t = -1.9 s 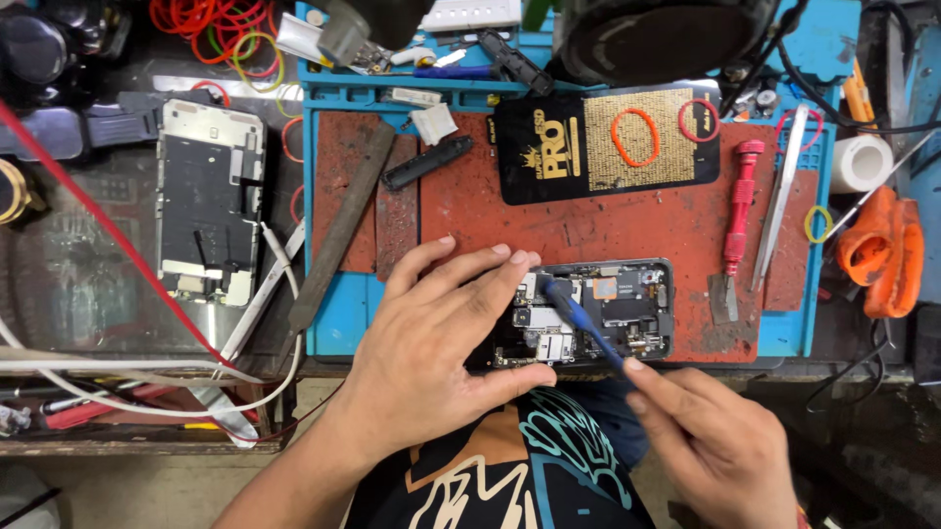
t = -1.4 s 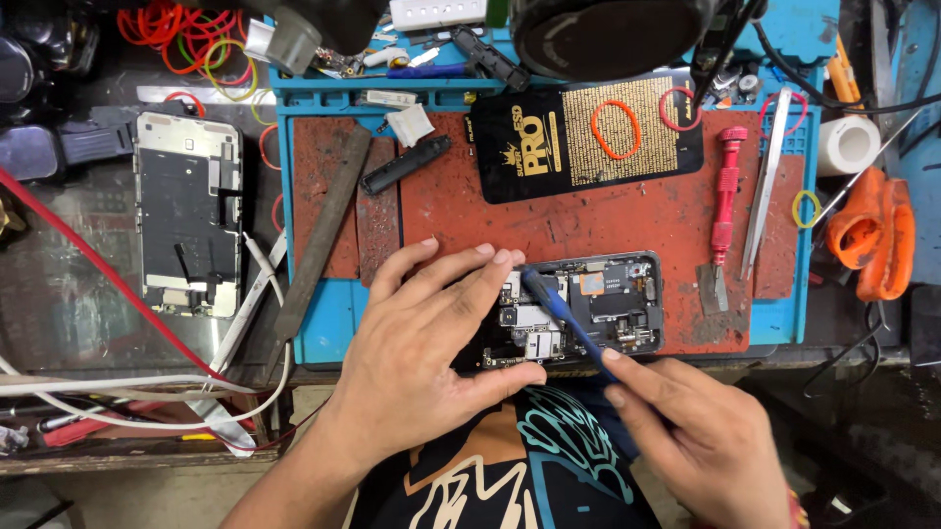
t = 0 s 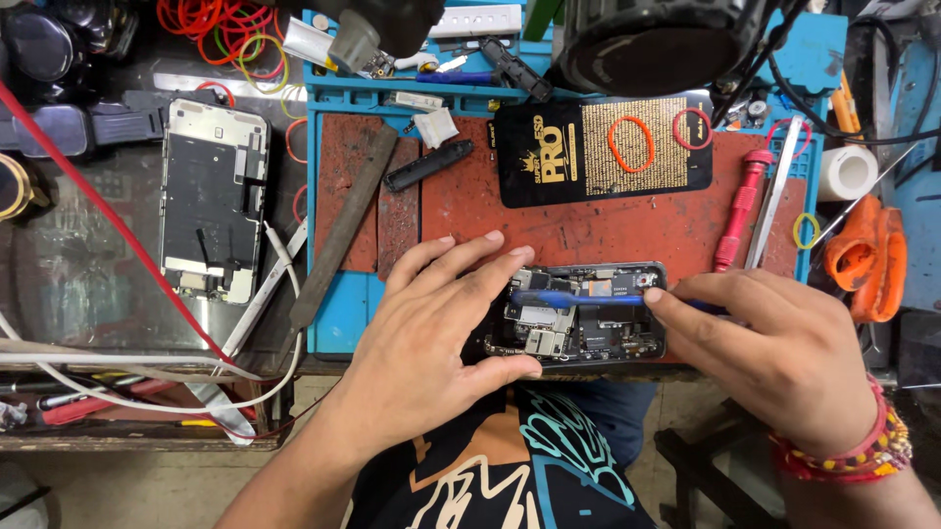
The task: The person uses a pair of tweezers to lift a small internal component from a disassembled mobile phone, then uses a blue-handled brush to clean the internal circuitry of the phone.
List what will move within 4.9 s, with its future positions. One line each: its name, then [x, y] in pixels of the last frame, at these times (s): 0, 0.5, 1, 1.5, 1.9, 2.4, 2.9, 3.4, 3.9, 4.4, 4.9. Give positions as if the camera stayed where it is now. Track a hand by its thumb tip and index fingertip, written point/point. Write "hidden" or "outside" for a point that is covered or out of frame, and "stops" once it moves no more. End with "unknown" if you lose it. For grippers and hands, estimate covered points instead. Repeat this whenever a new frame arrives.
blue-handled toothbrush: [617, 300] [624, 294] [633, 285] [595, 333] [578, 340] [589, 330] [591, 337] [583, 347] [683, 346] [699, 296] [721, 292]
phone circuit board with cameras: [537, 316] [537, 317] [540, 317] [536, 318] [535, 317] [534, 318] [535, 321] [535, 320] [550, 323] [631, 324] [632, 320]
opened black phone body: [576, 314] [574, 314] [577, 316] [573, 314] [572, 313] [572, 315] [572, 319] [573, 319] [574, 323] [574, 333] [580, 334]
left hand: [535, 377]/[522, 249] [533, 379]/[517, 249] [535, 379]/[521, 249] [541, 379]/[522, 250] [541, 378]/[519, 248] [541, 379]/[519, 249] [543, 379]/[521, 251] [542, 376]/[522, 251] [550, 403]/[531, 255] [574, 389]/[599, 307] [584, 320]/[597, 287]
right hand: [677, 332]/[662, 298] [683, 325]/[658, 292] [703, 323]/[670, 284] [626, 399]/[617, 346] [603, 395]/[596, 343] [603, 396]/[594, 344] [600, 405]/[594, 352] [601, 406]/[597, 358] [684, 393]/[693, 325] [682, 355]/[681, 291] [690, 352]/[699, 283]

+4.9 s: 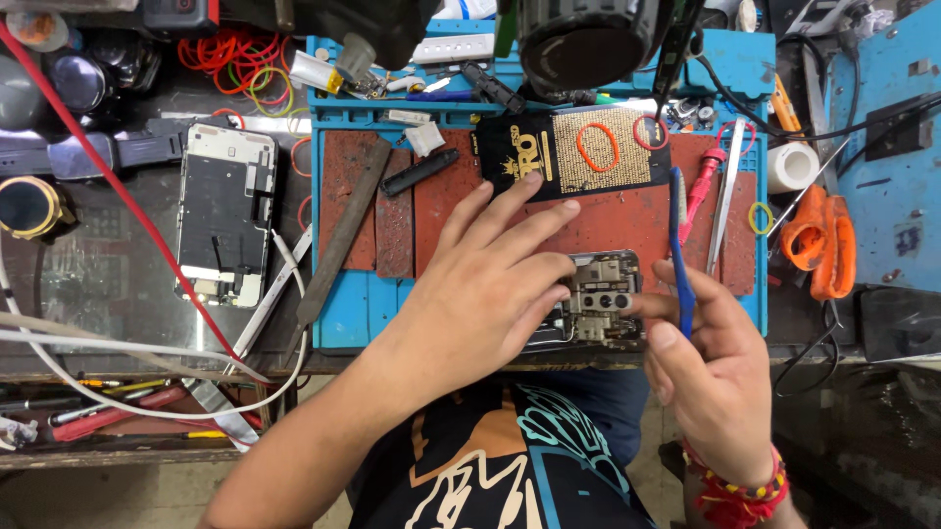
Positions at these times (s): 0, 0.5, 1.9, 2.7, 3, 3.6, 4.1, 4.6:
blue-handled toothbrush: [681, 272] [626, 295] [707, 252] [726, 232] [709, 225] [681, 221] [620, 235] [599, 225]
phone circuit board with cameras: [604, 300] [549, 303] [606, 296] [611, 295] [602, 296] [607, 290] [608, 300] [606, 298]
opened black phone body: [557, 309] [538, 302] [556, 307] [567, 296] [550, 291] [546, 294] stops
left hand: [560, 298]/[569, 268] [551, 366]/[549, 232] [559, 305]/[562, 284] [569, 296]/[589, 203] [527, 261]/[573, 196] [604, 348]/[597, 220] [601, 355]/[603, 233] [598, 351]/[602, 229]
right hand: [659, 328]/[663, 267] [601, 351]/[607, 286] [666, 300]/[669, 272] [663, 298]/[683, 274] [645, 297]/[667, 265] [634, 281]/[649, 251] [627, 279]/[645, 260] [617, 273]/[625, 242]

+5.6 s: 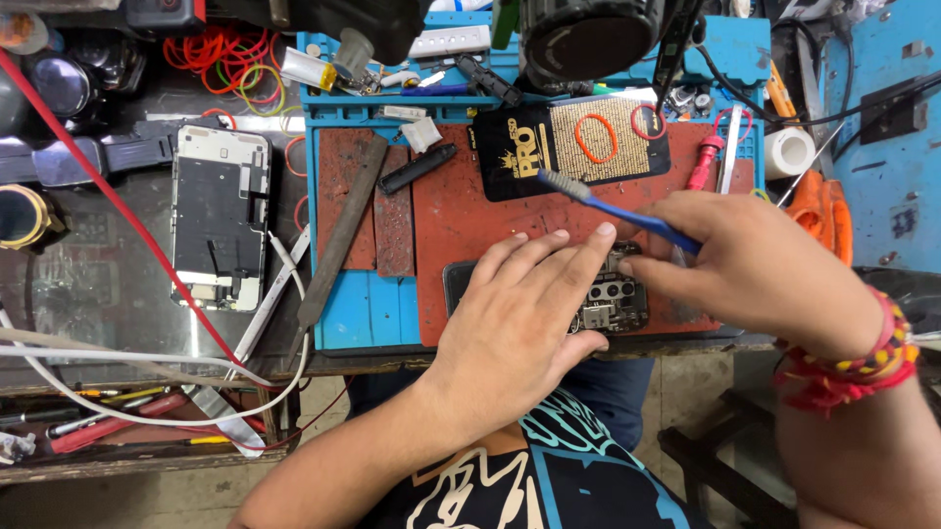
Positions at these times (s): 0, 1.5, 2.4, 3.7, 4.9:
blue-handled toothbrush: [629, 216] [672, 223] [733, 261] [743, 270] [750, 269]
phone circuit board with cameras: [610, 292] [611, 292] [622, 292] stops
opened black phone body: [547, 295] [559, 301] [569, 310] [576, 325] [580, 330]
left hand: [604, 347]/[601, 225] [599, 355]/[584, 263] [556, 282]/[597, 274] [589, 287]/[599, 279] [574, 311]/[570, 296]
right hand: [631, 270]/[648, 242] [642, 272]/[651, 253] [675, 298]/[679, 290] [679, 300]/[686, 299] [681, 298]/[689, 296]

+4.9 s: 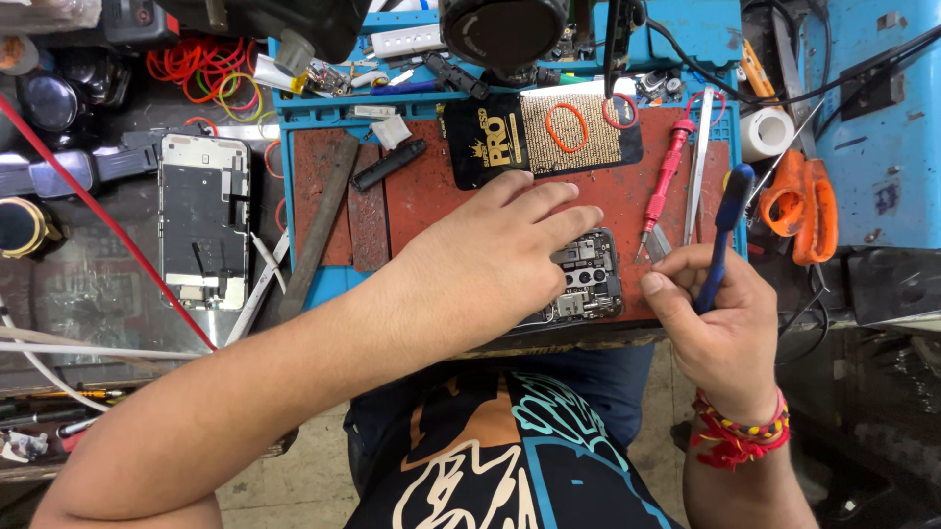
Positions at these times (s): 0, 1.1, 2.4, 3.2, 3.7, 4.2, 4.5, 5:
blue-handled toothbrush: [720, 247] [717, 249] [722, 253] [623, 340] [643, 327] [613, 370] [620, 362] [612, 345]
opened black phone body: [541, 312] [564, 313] [557, 311] [517, 299] stops
left hand: [535, 292]/[533, 278] [549, 309]/[556, 295] [536, 310]/[571, 281] [524, 354]/[515, 257] stops
right hand: [652, 279]/[661, 277] [652, 282]/[660, 278] [654, 286]/[663, 280] [603, 388]/[569, 320] [626, 372]/[586, 319] [583, 433]/[580, 334] [596, 413]/[574, 324] [572, 390]/[580, 311]

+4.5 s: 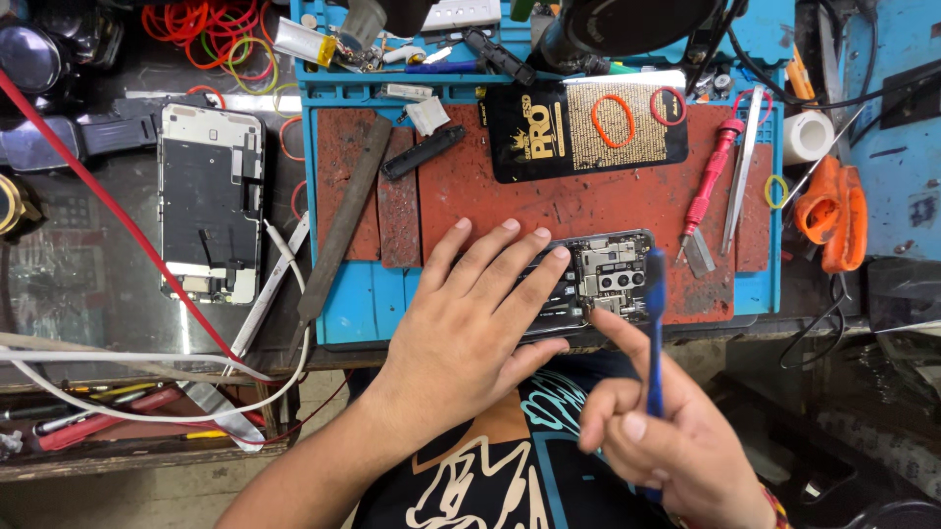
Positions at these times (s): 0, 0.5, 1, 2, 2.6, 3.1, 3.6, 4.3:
blue-handled toothbrush: [654, 360] [642, 341] [608, 330] [578, 311] [795, 297] [675, 313] [621, 315] [619, 342]
left hand: [558, 350]/[560, 253] [561, 350]/[558, 252] [561, 349]/[558, 253] [558, 353]/[555, 277] [561, 354]/[563, 273] [570, 360]/[591, 276] [558, 344]/[585, 286] [564, 364]/[593, 275]
right hand: [633, 414]/[600, 317] [599, 387]/[606, 303] [589, 355]/[599, 309] [593, 333]/[605, 312] [739, 330]/[716, 309] [628, 324]/[651, 280] [607, 333]/[616, 306] [602, 339]/[608, 309]

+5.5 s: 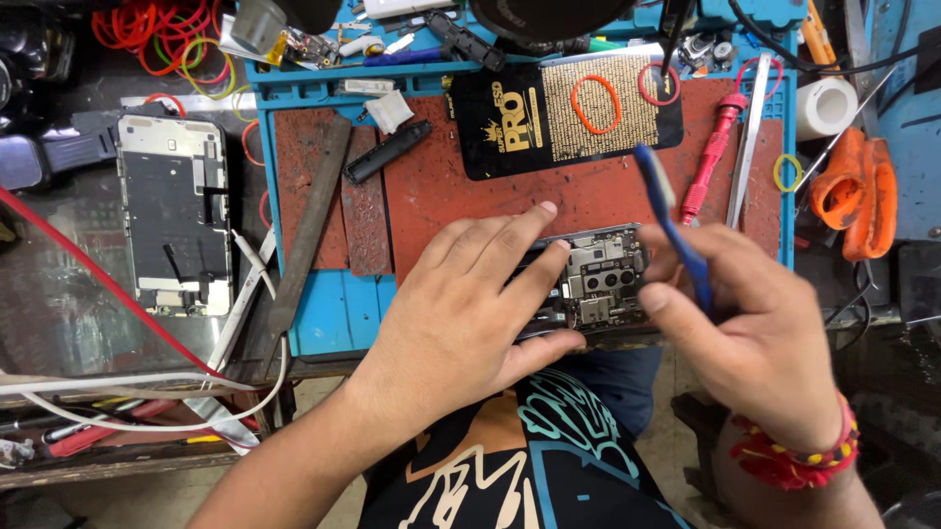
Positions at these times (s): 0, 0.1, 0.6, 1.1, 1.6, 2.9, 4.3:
blue-handled toothbrush: [675, 235] [685, 205] [779, 114] stops
metal tweezers: [748, 144] [748, 144] [748, 144] [759, 174] [704, 244] [606, 267] [588, 280]
opened black phone body: [547, 291] [547, 291] [530, 289] stops
left hand: [575, 352]/[553, 250] [578, 349]/[562, 248] [603, 387]/[628, 308] [613, 379]/[633, 304] [616, 380]/[617, 331] [603, 383]/[613, 325] [592, 377]/[616, 317]
right hand: [649, 294]/[651, 238] [682, 272]/[702, 206] [763, 185]/[783, 165] [753, 171]/[770, 127] [650, 239]/[689, 220] [613, 277]/[576, 236] [614, 282]/[575, 240]

